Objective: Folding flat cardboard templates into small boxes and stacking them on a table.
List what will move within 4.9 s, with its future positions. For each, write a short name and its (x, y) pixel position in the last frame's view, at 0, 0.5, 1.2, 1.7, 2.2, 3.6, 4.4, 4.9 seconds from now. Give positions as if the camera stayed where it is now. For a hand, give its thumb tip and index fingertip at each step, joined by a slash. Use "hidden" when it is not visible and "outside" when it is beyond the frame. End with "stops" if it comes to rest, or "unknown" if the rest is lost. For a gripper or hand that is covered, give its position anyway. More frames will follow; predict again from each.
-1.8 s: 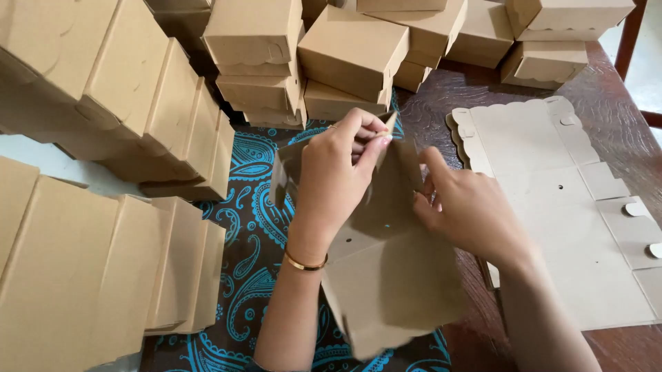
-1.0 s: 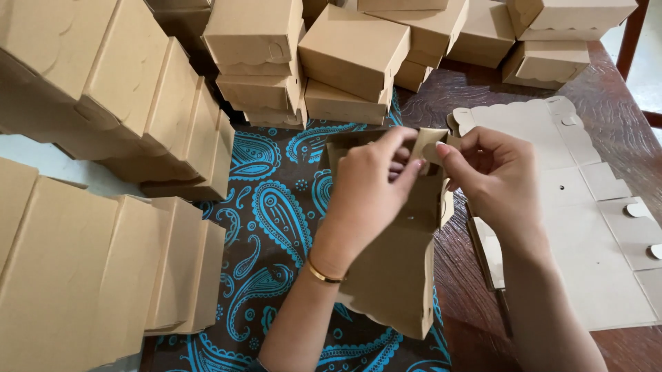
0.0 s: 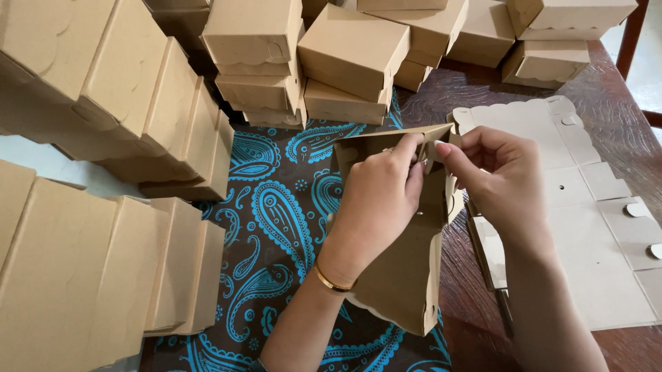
brown cardboard box with scalloped lid: (401, 229) (406, 225) (406, 225) (409, 225) (405, 222) (441, 207) (441, 207) (430, 204)
left hand: (420, 167)/(421, 148) (422, 151)/(426, 129) (430, 157)/(435, 135) (430, 162)/(438, 135) (425, 155)/(424, 133) (438, 161)/(391, 101) (438, 149)/(429, 132) (431, 137)/(425, 143)
right hand: (439, 146)/(445, 161) (450, 137)/(452, 153) (452, 136)/(460, 156) (448, 135)/(458, 155) (451, 139)/(469, 110) (471, 128)/(456, 137) (461, 132)/(467, 119) (448, 139)/(449, 128)

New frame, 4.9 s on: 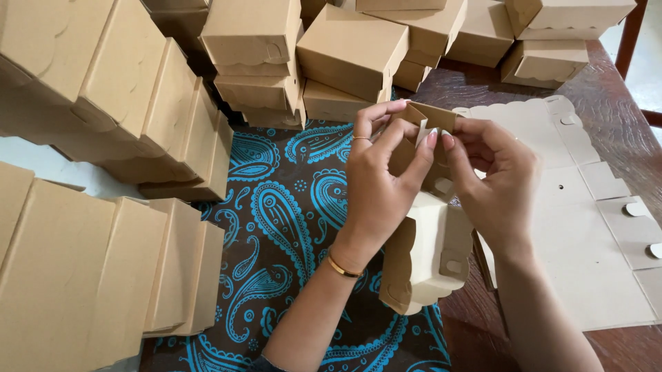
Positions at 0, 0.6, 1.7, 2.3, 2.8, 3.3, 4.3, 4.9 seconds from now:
brown cardboard box with scalloped lid: (429, 205) (427, 204) (441, 212) (397, 176) (433, 140) (417, 146) (424, 156) (426, 156)
left hand: (430, 137)/(423, 144) (428, 134)/(425, 137) (437, 148)/(422, 98) (308, 95)/(314, 116) (349, 125)/(345, 97) (326, 132)/(345, 110) (382, 150)/(371, 111) (390, 154)/(375, 119)
right hand: (447, 139)/(448, 128) (441, 142)/(442, 131) (438, 159)/(427, 137) (492, 194)/(476, 104) (454, 181)/(490, 129) (454, 166)/(486, 108) (483, 126)/(492, 126) (488, 123)/(496, 106)

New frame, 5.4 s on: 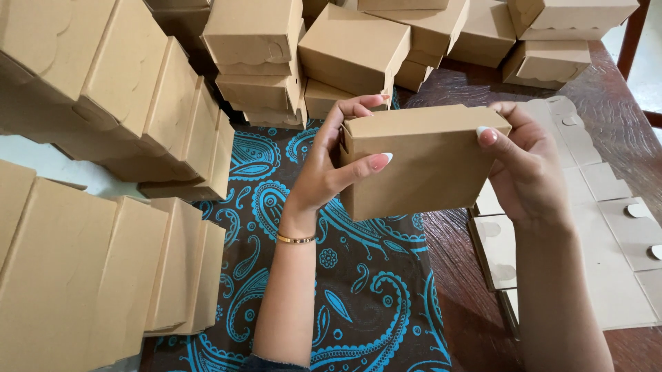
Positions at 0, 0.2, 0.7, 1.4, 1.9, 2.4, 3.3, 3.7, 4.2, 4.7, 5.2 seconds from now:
brown cardboard box with scalloped lid: (420, 160) (414, 161) (391, 174) (437, 67) (424, 101) (355, 20) stops
left hand: (385, 159)/(370, 121) (379, 160)/(364, 121) (352, 145)/(354, 101) (374, 134)/(342, 82) (354, 126)/(325, 75) (299, 101)/(283, 66) (376, 244)/(363, 197) (375, 244)/(364, 197) (375, 245)/(363, 197) (375, 244)/(364, 197) (486, 280)/(508, 245)
right hand: (486, 130)/(489, 112) (483, 129)/(477, 111) (451, 158)/(427, 129) (443, 144)/(442, 116) (497, 118)/(490, 94) (420, 49)/(418, 32) (497, 331)/(513, 256) (534, 316)/(520, 267) (557, 337)/(544, 278) (614, 292)/(609, 292) (615, 282)/(616, 271)

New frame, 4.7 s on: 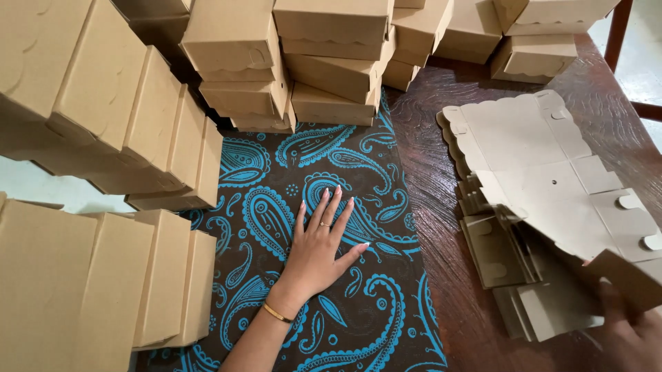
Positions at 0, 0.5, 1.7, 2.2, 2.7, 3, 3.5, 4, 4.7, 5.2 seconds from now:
flat die-cut cardboard box template: (564, 196) (563, 196) hidden hidden (466, 197) (386, 229) (385, 222) (379, 223) stops
left hand: (366, 246)/(354, 199) (478, 278)/(498, 242) (495, 282)/(499, 241) (497, 282)/(501, 241) (362, 151)/(425, 143) (321, 180)/(335, 179) (369, 348)/(368, 285) (339, 293)/(326, 259) (384, 302)/(378, 266) (325, 311)/(317, 261)
right hand: (606, 284)/(602, 284) (606, 274)/(608, 262) unknown

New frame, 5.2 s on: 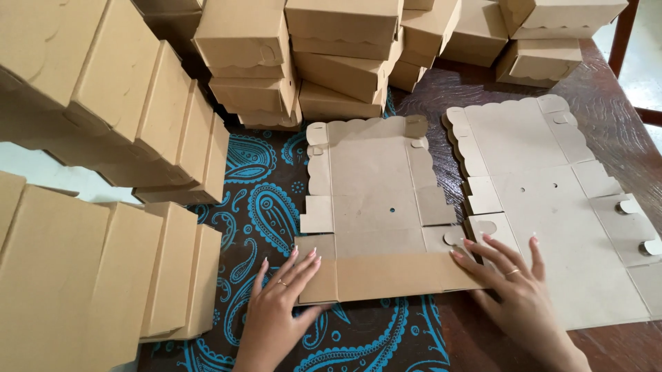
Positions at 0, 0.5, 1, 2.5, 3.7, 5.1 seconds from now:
flat die-cut cardboard box template: (379, 222) (385, 258) (386, 260) (397, 251) (386, 249) (386, 255)
left hand: (327, 309)/(320, 259) (318, 283)/(296, 270) (386, 303)/(379, 257) (320, 260)/(288, 238) (349, 266)/(313, 222) (347, 281)/(376, 251)
right hand: (473, 284)/(456, 255) (469, 268)/(477, 255) (406, 308)/(407, 274) (477, 250)/(505, 214) (432, 256)/(426, 231) (452, 273)/(437, 257)

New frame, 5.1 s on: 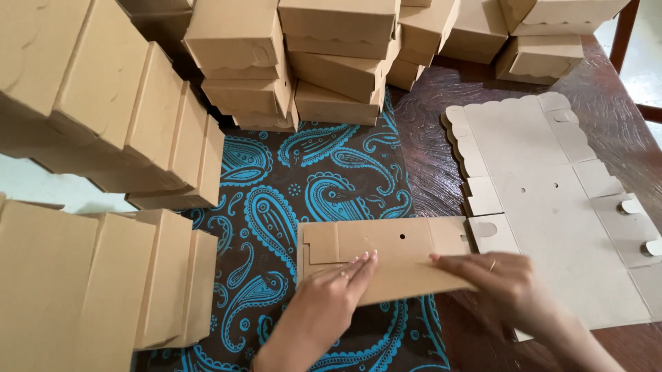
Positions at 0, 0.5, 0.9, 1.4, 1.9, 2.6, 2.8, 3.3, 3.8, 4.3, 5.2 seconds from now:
flat die-cut cardboard box template: (385, 258) (389, 236) (390, 247) (381, 229) (373, 216) (370, 217) (370, 219) (369, 218) (368, 219) (369, 219) (376, 231)
left hand: (345, 286)/(374, 254) (324, 159)/(295, 129) (366, 367)/(376, 287) (338, 331)/(364, 319) (304, 314)/(330, 300) (337, 301)/(363, 273) (370, 308)/(388, 289) (374, 311)/(298, 253) (372, 313)/(336, 255) (399, 345)/(370, 269) (377, 314)/(329, 253)
right hand: (452, 276)/(436, 260) (459, 152)/(471, 132) (457, 348)/(431, 272) (469, 301)/(430, 300) (483, 293)/(452, 280) (460, 292)/(455, 260) (420, 307)/(428, 257) (406, 315)/(463, 237) (406, 312)/(432, 254) (396, 316)/(387, 271) (403, 303)/(424, 226)

